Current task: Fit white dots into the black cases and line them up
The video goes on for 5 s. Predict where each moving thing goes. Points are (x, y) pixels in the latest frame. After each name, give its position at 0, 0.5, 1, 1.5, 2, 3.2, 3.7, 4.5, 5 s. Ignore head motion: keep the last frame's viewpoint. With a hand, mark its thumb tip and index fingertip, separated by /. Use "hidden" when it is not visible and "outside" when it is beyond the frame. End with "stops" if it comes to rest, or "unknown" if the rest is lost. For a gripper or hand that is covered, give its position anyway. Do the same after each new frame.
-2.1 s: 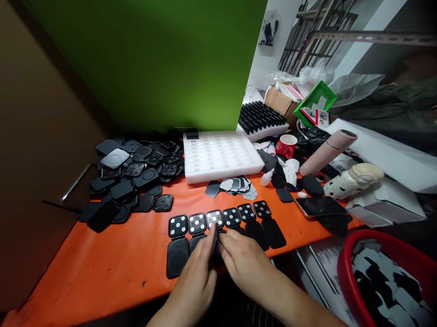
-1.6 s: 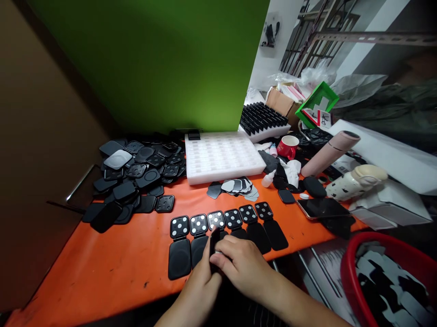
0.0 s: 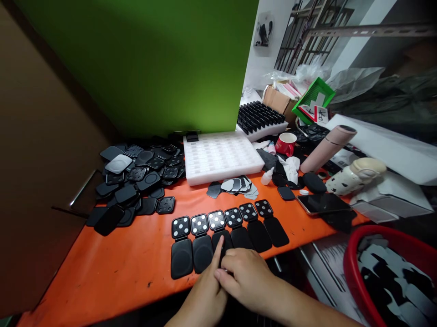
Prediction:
black hinged case with white dots: (221, 265) (224, 271) (222, 260) (221, 248) (215, 251) (209, 271) (203, 272) (195, 273) (208, 289)
thin metal rod tool: hidden hidden (233, 252) (226, 259) (236, 251) (231, 281) (222, 293) (222, 295) (234, 301)
left hand: (228, 274)/(220, 239) (221, 288)/(223, 244) (224, 285)/(229, 248) (222, 265)/(218, 232) (223, 260)/(225, 243) (210, 276)/(219, 259) unknown
right hand: (218, 271)/(223, 277) (232, 255)/(232, 269) (231, 251)/(227, 265) (222, 262)/(222, 265) (230, 232)/(224, 247) (222, 262)/(217, 273) (212, 263)/(215, 285) (215, 266)/(207, 281) (220, 260)/(218, 286)

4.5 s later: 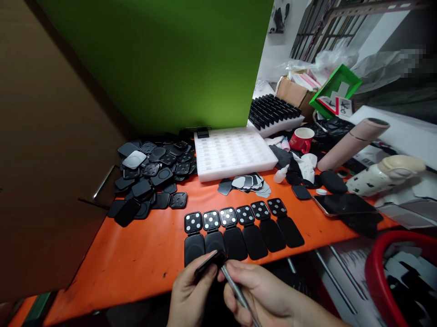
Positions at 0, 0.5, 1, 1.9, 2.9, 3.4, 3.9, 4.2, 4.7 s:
black hinged case with white dots: (210, 268) (224, 285) (224, 285) (173, 246) stops
black hinged case with white dots: (169, 201) (169, 201) (169, 201) (173, 200) (201, 218) (232, 245) (238, 245) (236, 257) (237, 249)
thin metal rod tool: (237, 292) (249, 299) (252, 307) (247, 272) (246, 262) (246, 247) (248, 244) (246, 256) (243, 253)
left hand: (215, 270)/(217, 258) (225, 293)/(232, 272) (225, 290)/(231, 274) (171, 208)/(178, 193) (196, 208)/(207, 204) (231, 237)/(246, 235) (233, 267)/(239, 235) (233, 276)/(235, 243) (236, 268)/(234, 238)
right hand: (229, 263)/(221, 277) (233, 257)/(233, 283) (235, 257)/(236, 282) (241, 244)/(235, 264) (243, 237)/(234, 249) (245, 231)/(235, 235) (242, 247)/(241, 249) (237, 254)/(244, 264) (237, 254)/(242, 262)

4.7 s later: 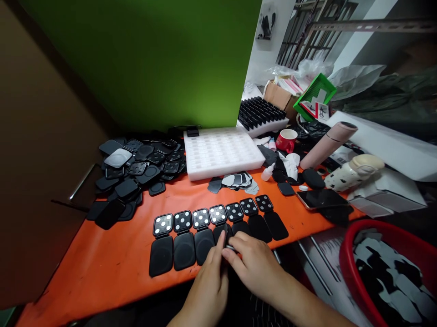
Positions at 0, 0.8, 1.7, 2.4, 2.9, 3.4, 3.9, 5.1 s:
black hinged case with white dots: (226, 245) (226, 245) (227, 268) (215, 263) (224, 273) (214, 260) (225, 280) (293, 214)
thin metal rod tool: (232, 248) (232, 253) (232, 253) (238, 264) (246, 282) (242, 273) (245, 286) (310, 218)
left hand: (225, 264)/(223, 234) (227, 267)/(224, 236) (214, 306)/(228, 256) (223, 264)/(228, 255) (214, 286)/(235, 261) (222, 263)/(228, 256) (225, 290)/(235, 266) (247, 243)/(250, 241)
right hand: (226, 250)/(231, 257) (225, 255)/(233, 263) (233, 257)/(235, 270) (231, 246)/(226, 264) (233, 260)/(233, 275) (238, 249)/(231, 270) (237, 267)/(233, 278) (299, 213)/(300, 222)

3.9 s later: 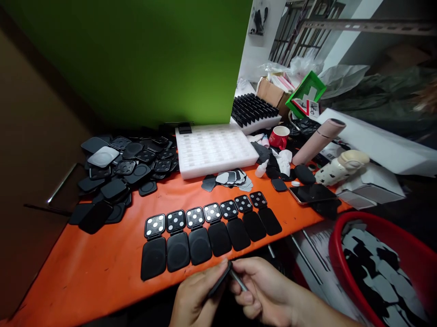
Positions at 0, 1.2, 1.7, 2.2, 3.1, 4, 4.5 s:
black hinged case with white dots: (220, 282) (286, 210) (279, 206) stops
black hinged case with white dots: (147, 188) (147, 188) (147, 188) (147, 188) (147, 192) (143, 207) (143, 207)
thin metal rod tool: (240, 283) (303, 212) (297, 205) (278, 211) (257, 216) (227, 220) (227, 218)
left hand: (220, 288)/(231, 264) (242, 240)/(245, 238) unknown
right hand: (232, 264)/(229, 276) (292, 208)/(293, 216) (290, 203)/(286, 203) (272, 210)/(268, 207) (252, 215)/(247, 213) (227, 220)/(224, 223) (227, 222)/(225, 228)

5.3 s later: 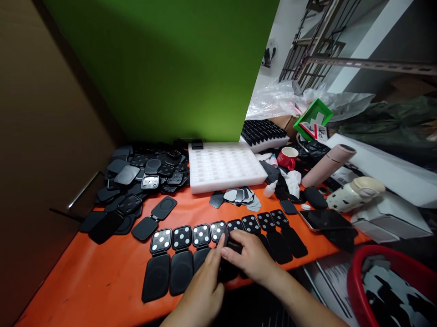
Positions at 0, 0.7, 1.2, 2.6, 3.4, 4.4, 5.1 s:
black hinged case with white dots: (227, 254) (220, 253) (221, 251) (209, 259) (215, 262) (209, 280) (159, 283)
thin metal rod tool: (233, 243) (228, 242) (225, 248) (223, 249) (228, 264) (230, 288) (223, 270)
left hand: (219, 286)/(229, 242) (223, 289)/(226, 245) (221, 277)/(219, 234) (211, 252)/(216, 236) (210, 271)/(221, 248) (212, 281)/(222, 265) (150, 265)/(154, 252)
right hand: (222, 250)/(227, 254) (229, 240)/(224, 243) (227, 250)/(223, 255) (223, 239)/(220, 253) (227, 247)/(224, 263) (226, 270)/(222, 280) (219, 254)/(219, 275)

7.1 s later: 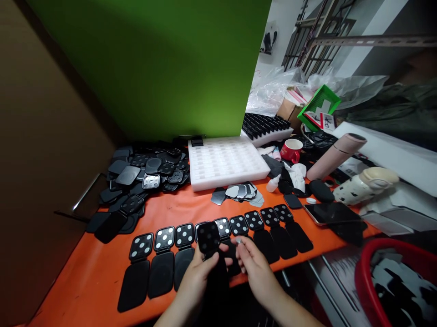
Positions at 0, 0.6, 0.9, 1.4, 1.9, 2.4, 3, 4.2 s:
black hinged case with white dots: (213, 259) (225, 256) (222, 257) (224, 255) (223, 257) (220, 255) (222, 264) (216, 253)
thin metal rod tool: (240, 243) (232, 257) (231, 262) (225, 265) (224, 268) (222, 262) (226, 252) (226, 242)
left hand: (219, 250)/(220, 242) (225, 269)/(221, 238) (229, 272)/(223, 239) (224, 271)/(218, 238) (222, 275)/(217, 241) (222, 275)/(215, 237) (227, 286)/(220, 241) (215, 250)/(221, 233)
right hand: (238, 244)/(231, 245) (223, 267)/(226, 266) (223, 263)/(223, 270) (222, 271)/(223, 276) (221, 273)/(224, 278) (223, 265)/(220, 271) (225, 250)/(223, 263) (226, 240)/(224, 254)

